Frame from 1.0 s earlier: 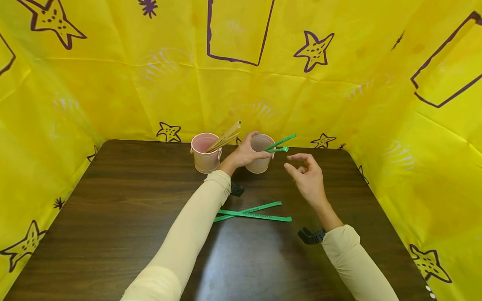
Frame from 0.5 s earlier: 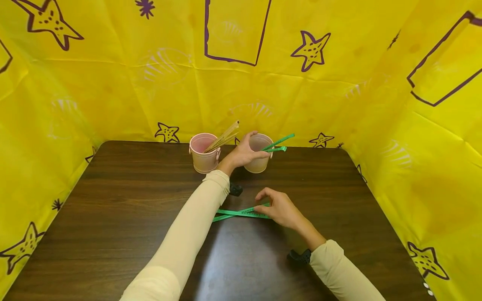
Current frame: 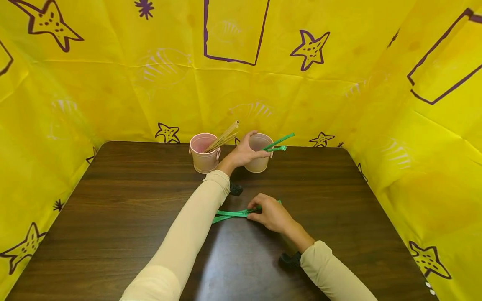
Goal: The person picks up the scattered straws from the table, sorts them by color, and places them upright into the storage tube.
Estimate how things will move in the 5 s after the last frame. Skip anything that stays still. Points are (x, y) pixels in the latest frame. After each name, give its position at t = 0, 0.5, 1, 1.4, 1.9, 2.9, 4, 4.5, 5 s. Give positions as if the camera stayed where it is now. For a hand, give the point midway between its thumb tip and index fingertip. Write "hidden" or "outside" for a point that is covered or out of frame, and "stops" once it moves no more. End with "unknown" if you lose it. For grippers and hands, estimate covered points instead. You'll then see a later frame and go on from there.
green wrapped straw: (252, 215) (255, 213) (278, 200) (295, 164) (309, 133) (281, 139) (275, 149) stops
right hand: (245, 215) (247, 216) (267, 203) (290, 165) (305, 133) (277, 139) (265, 180) (244, 211) (247, 222)

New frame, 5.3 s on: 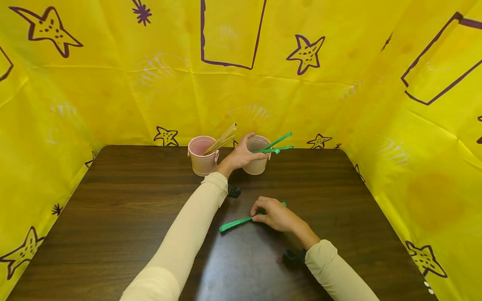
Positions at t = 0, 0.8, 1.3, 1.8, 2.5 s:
green wrapped straw: (254, 217) (286, 178) (310, 159) (291, 147) (275, 141)
right hand: (249, 220) (280, 182) (302, 157) (288, 144) (269, 141)

